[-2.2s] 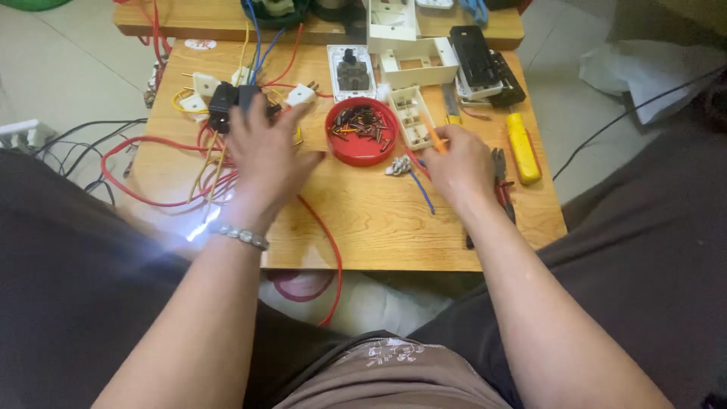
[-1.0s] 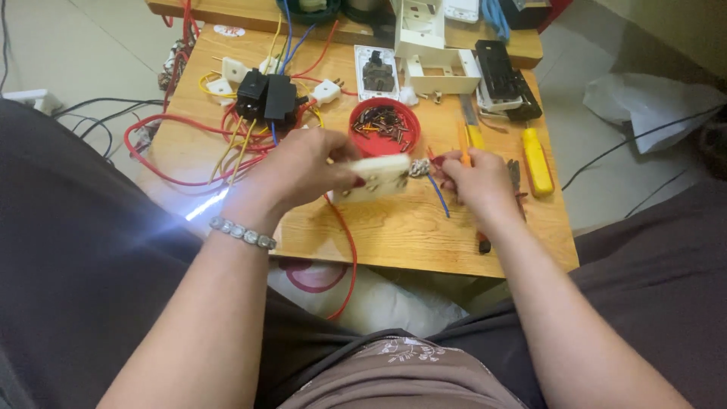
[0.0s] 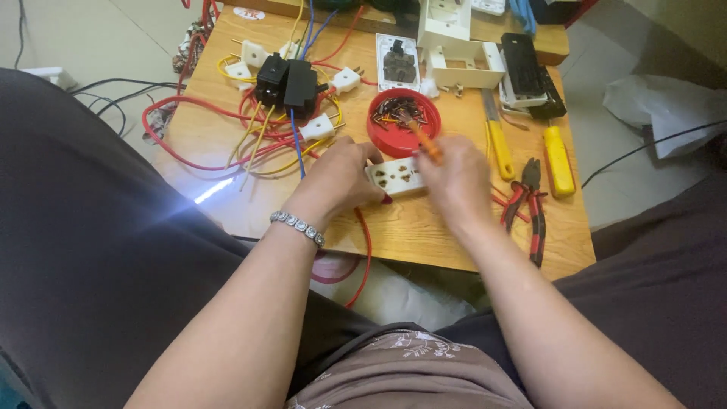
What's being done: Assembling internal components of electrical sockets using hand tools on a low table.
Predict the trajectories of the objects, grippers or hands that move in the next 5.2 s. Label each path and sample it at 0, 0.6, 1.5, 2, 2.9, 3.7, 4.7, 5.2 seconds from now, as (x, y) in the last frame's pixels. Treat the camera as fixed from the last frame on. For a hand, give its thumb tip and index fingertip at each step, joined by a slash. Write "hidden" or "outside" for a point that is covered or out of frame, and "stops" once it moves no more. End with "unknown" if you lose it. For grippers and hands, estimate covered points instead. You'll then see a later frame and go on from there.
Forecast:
white multi-outlet socket: (396, 176) (404, 179) (407, 178) (407, 178) (407, 178) (407, 178) (379, 175) (386, 177)
orange tester screwdriver: (424, 140) (481, 106) (475, 80) (469, 104) (468, 119) (478, 120) (388, 153) (400, 146)
white cotton wad: (428, 87) (428, 87) (428, 91) (419, 115) (416, 118) (431, 127) (385, 183) (386, 166)
left hand: (383, 204)/(378, 166) (379, 201)/(379, 165) (376, 122)/(382, 115) (404, 131)/(410, 106) (403, 133)/(413, 111) (419, 144)/(429, 115) (386, 199)/(378, 164) (385, 201)/(377, 164)
right hand: (420, 160)/(426, 158) (459, 120)/(463, 119) (449, 99)/(448, 91) (442, 123)/(436, 118) (426, 123)/(430, 118) (436, 127)/(445, 127) (385, 171)/(391, 166) (397, 167)/(404, 164)

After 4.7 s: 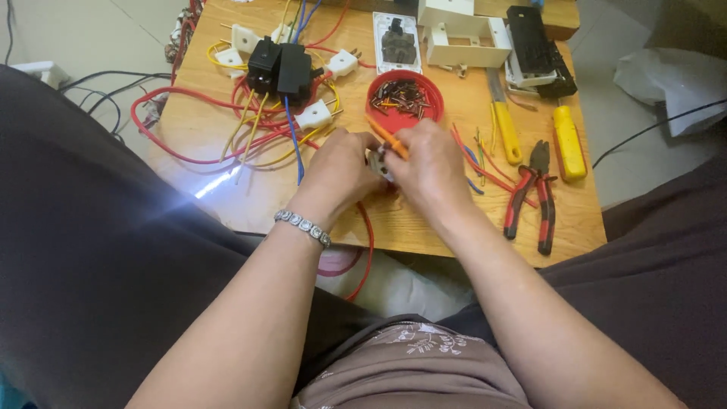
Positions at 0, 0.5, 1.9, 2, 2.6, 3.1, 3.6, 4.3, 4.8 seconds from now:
white multi-outlet socket: (381, 162) (388, 164) (403, 162) (407, 163) (425, 165) (425, 165) (425, 165) (425, 165) (408, 162)
orange tester screwdriver: (390, 139) (401, 131) (429, 143) (458, 138) (466, 126) hidden hidden hidden hidden
white cotton wad: (386, 170) (388, 152) (416, 163) (438, 160) (406, 149) (405, 143) (409, 144) (428, 136) (435, 144)
left hand: (388, 187)/(379, 150) (387, 189)/(377, 150) (383, 187)/(378, 149) (381, 187)/(377, 150) (404, 165)/(411, 146) (401, 157)/(409, 140) (407, 155)/(415, 135) (431, 160)/(410, 94) (388, 190)/(380, 149)
right hand: (386, 158)/(393, 153) (399, 154)/(406, 151) (422, 174)/(423, 165) (446, 168)/(449, 159) (446, 136)/(450, 134) (467, 167)/(461, 168) (486, 148)/(472, 138) (437, 139)/(429, 113) (438, 148)/(434, 141)

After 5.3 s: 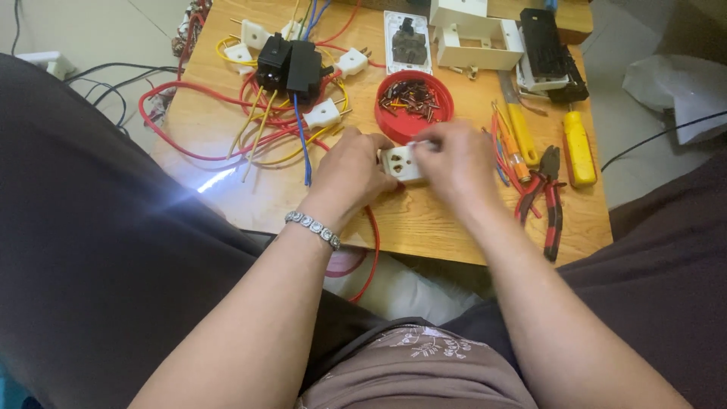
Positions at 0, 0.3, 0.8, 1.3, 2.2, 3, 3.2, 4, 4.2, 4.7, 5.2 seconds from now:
white multi-outlet socket: (403, 164) (417, 161) (412, 162) (417, 162) (405, 162) (404, 159) (391, 160) (403, 160) (415, 161) (425, 164) (430, 162)
white cotton wad: (413, 147) (445, 141) (434, 156) (436, 172) (417, 146) (415, 139) (392, 142) (414, 166) (437, 161) (473, 159) (457, 145)
left hand: (396, 190)/(389, 149) (393, 188)/(387, 147) (394, 188)/(388, 148) (393, 188)/(390, 148) (399, 190)/(393, 149) (400, 182)/(382, 144) (404, 181)/(381, 145) (397, 184)/(385, 146) (396, 187)/(386, 146) (397, 190)/(384, 140) (411, 184)/(408, 145)
right hand: (421, 150)/(417, 142) (449, 146)/(446, 139) (436, 164)/(432, 152) (440, 181)/(437, 169) (416, 152)/(417, 143) (420, 148)/(421, 138) (395, 151)/(394, 139) (421, 175)/(420, 165) (439, 172)/(439, 160) (483, 163)/(484, 154) (464, 153)/(463, 142)

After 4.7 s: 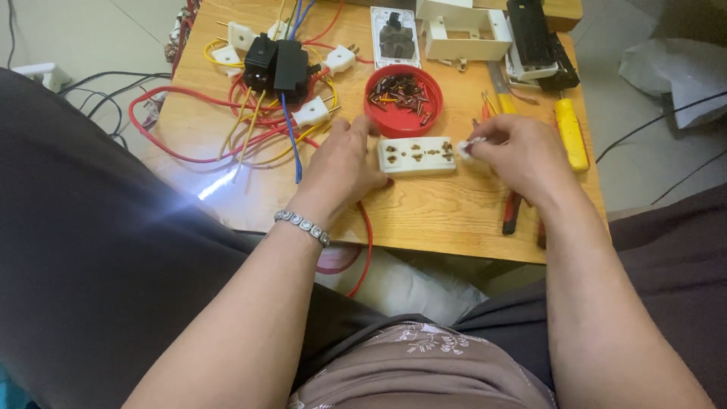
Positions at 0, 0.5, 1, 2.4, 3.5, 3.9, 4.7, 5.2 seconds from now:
white multi-outlet socket: (416, 156) (420, 154) (422, 158) (386, 149) (426, 143) (409, 124) (405, 114) (406, 116)
white cotton wad: (465, 149) (447, 136) (458, 137) (394, 136) (460, 116) (417, 107) (415, 97) (419, 97)
left hand: (388, 183)/(374, 134) (401, 177)/(397, 137) (402, 179)/(398, 139) (398, 166)/(393, 151) (406, 170)/(412, 143) (409, 145)/(405, 122) (425, 132)/(423, 110) (424, 137)/(425, 114)
right hand: (474, 153)/(475, 143) (455, 143)/(454, 132) (470, 146)/(466, 135) (396, 147)/(400, 138) (468, 121)/(467, 111) (426, 112)/(424, 88) (419, 107)/(417, 92) (421, 111)/(423, 93)

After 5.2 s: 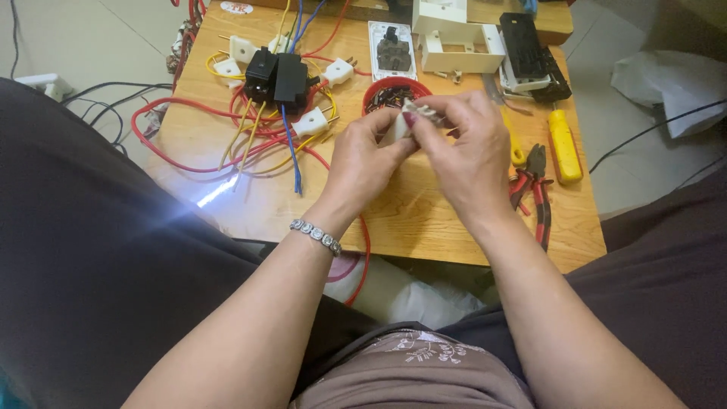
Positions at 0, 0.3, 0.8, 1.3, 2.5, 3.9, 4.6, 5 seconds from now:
white multi-outlet socket: (401, 127) (405, 125) (402, 125) (405, 127) (406, 128) (399, 128) (384, 132) (402, 137)
white cotton wad: (412, 109) (423, 110) (416, 106) (423, 114) (421, 111) (425, 128) (400, 125) (433, 132)
left hand: (418, 147)/(418, 125) (417, 144)/(413, 127) (413, 142)/(412, 127) (420, 143)/(414, 130) (417, 150)/(418, 127) (401, 156)/(405, 122) (394, 154)/(396, 129) (397, 158)/(394, 137)
right hand: (415, 122)/(417, 105) (436, 112)/(430, 84) (426, 118)/(429, 106) (436, 114)/(441, 61) (427, 119)/(432, 111) (424, 111)/(425, 104) (409, 134)/(402, 111) (444, 137)/(441, 126)

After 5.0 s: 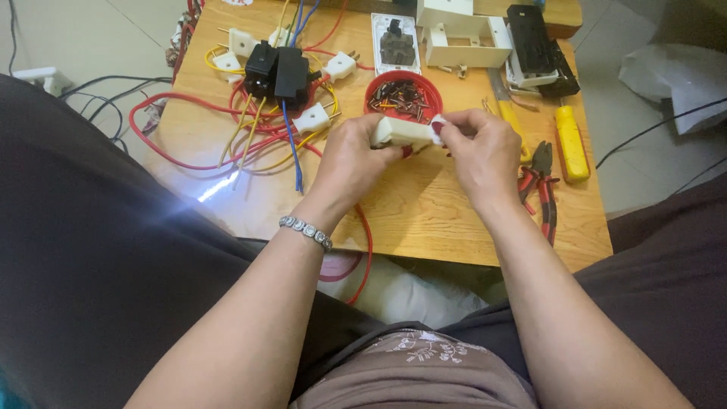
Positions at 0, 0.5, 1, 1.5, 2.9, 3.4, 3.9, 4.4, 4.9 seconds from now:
white multi-outlet socket: (406, 133) (401, 132) (384, 133) (385, 133) (396, 142) (399, 146) (396, 145) stops
white cotton wad: (437, 127) (443, 131) (395, 133) (399, 129) (422, 143) (452, 142) (437, 167) (435, 176) (401, 138)
left hand: (400, 155)/(398, 132) (398, 153)/(396, 127) (405, 160)/(396, 118) (399, 157)/(395, 117) (394, 169)/(390, 116) (396, 175)/(386, 126) (399, 175)/(386, 130) (394, 170)/(379, 132) (396, 185)/(391, 137)
right hand: (449, 132)/(446, 122) (447, 133)/(446, 127) (399, 130)/(395, 120) (408, 131)/(404, 120) (429, 140)/(426, 131) (462, 143)/(461, 133) (448, 166)/(441, 153) (441, 176)/(438, 166) (410, 143)/(406, 131)

